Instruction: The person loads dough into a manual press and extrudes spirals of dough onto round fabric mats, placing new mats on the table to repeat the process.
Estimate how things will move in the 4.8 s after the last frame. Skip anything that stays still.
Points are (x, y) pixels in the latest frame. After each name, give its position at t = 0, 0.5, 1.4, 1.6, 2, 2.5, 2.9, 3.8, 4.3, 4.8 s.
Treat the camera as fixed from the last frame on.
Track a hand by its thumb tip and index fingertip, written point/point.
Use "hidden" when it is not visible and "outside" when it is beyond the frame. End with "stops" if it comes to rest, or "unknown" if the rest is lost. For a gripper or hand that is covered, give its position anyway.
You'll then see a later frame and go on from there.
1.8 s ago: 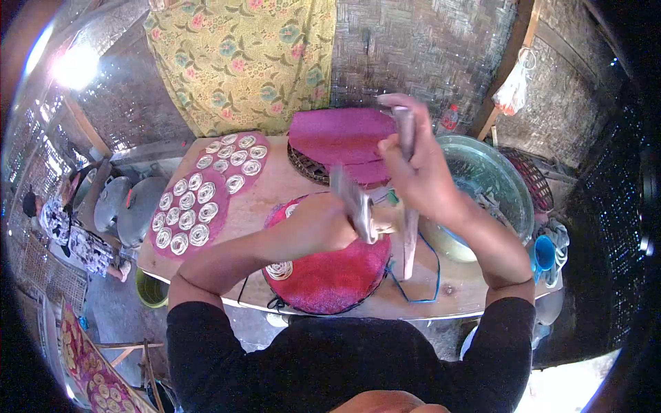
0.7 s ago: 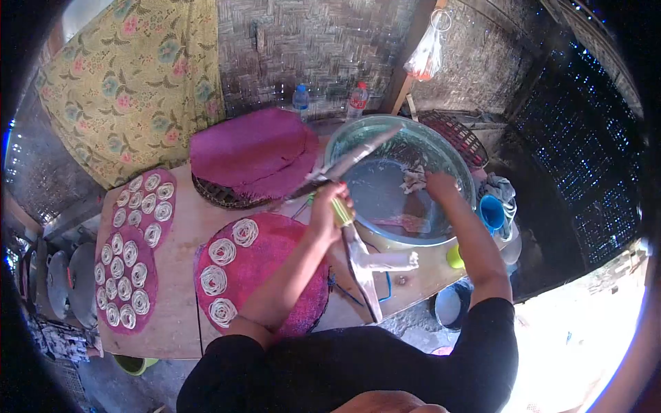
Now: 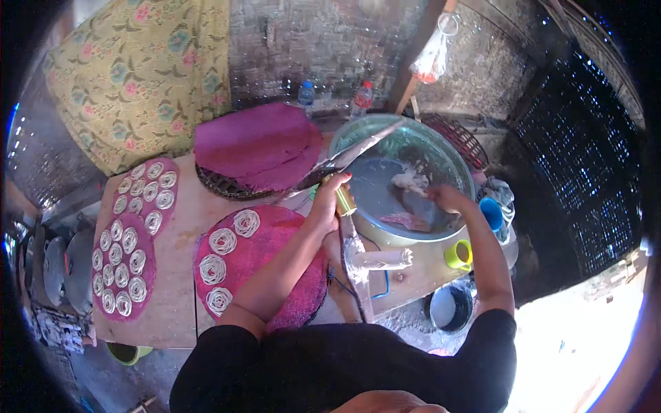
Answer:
wooden-handled press body with brass barrel: (336, 172) (262, 177) (209, 200) (224, 230) (207, 182) (204, 190) (144, 210) (92, 310) (98, 297) (155, 268)
wooden-handled white press plunger: (364, 260) (364, 260) (364, 260) (364, 260) (364, 260) (364, 260) (364, 260) (364, 260) (364, 260) (306, 275)
flat dough spatula: (421, 194) (392, 178) (262, 247) (268, 245) (199, 165) (255, 212) (407, 147) hidden hidden hidden
lump of white dough: (411, 182) (334, 163) (215, 203) (245, 204) (221, 160) (218, 165) (147, 205) (95, 307) (102, 291) (164, 257)
left hand: (343, 173)/(343, 179) (289, 188)/(282, 161) (212, 198)/(205, 180) (239, 234)/(214, 202) (213, 187)/(209, 166) (239, 202)/(220, 173) (154, 216)/(135, 204) (101, 293)/(90, 291) (111, 282)/(98, 276) (172, 269)/(149, 247)
right hand: (433, 198)/(425, 189) (460, 197)/(431, 175) (375, 220)/(329, 193) (319, 239)/(268, 222) (294, 205)/(270, 180) (288, 233)/(279, 213) (425, 161)/(421, 157) (209, 257)/(203, 253) (194, 245)/(195, 245) (184, 294)/(162, 239)

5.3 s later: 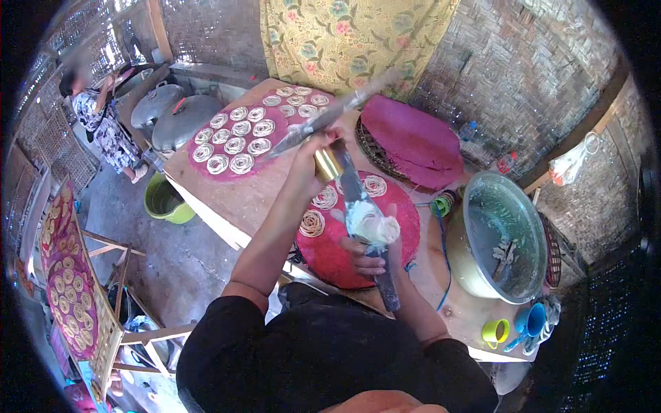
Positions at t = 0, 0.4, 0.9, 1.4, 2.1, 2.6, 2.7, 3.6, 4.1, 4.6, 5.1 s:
wooden-handled press body with brass barrel: (322, 126) (340, 229) (346, 274) (350, 251) (319, 222) (316, 226) (314, 232) (354, 252) (364, 247) (364, 255) (386, 242)
wooden-handled white press plunger: (370, 223) (435, 232) (382, 263) (390, 229) (333, 201) (330, 203) (328, 211) (369, 234) (377, 230) (370, 238) (397, 227)
left hand: (328, 137)/(329, 132) (368, 239)/(371, 216) (368, 301)/(370, 278) (274, 105)/(348, 103) (258, 151)/(278, 150) (253, 151)/(269, 151) (252, 157)/(268, 157) (306, 171)/(323, 175) (308, 166)/(322, 171) (310, 177)/(324, 186) (340, 162)/(353, 172)
right hand: (401, 204)/(354, 221) (444, 237)/(436, 202) (374, 298)/(389, 235) (435, 242)/(371, 287) (366, 209)/(362, 237) (366, 216)/(361, 239) (366, 221)/(360, 250) (399, 243)/(390, 269) (411, 245)/(405, 273) (403, 252)/(400, 280) (429, 239)/(420, 271)

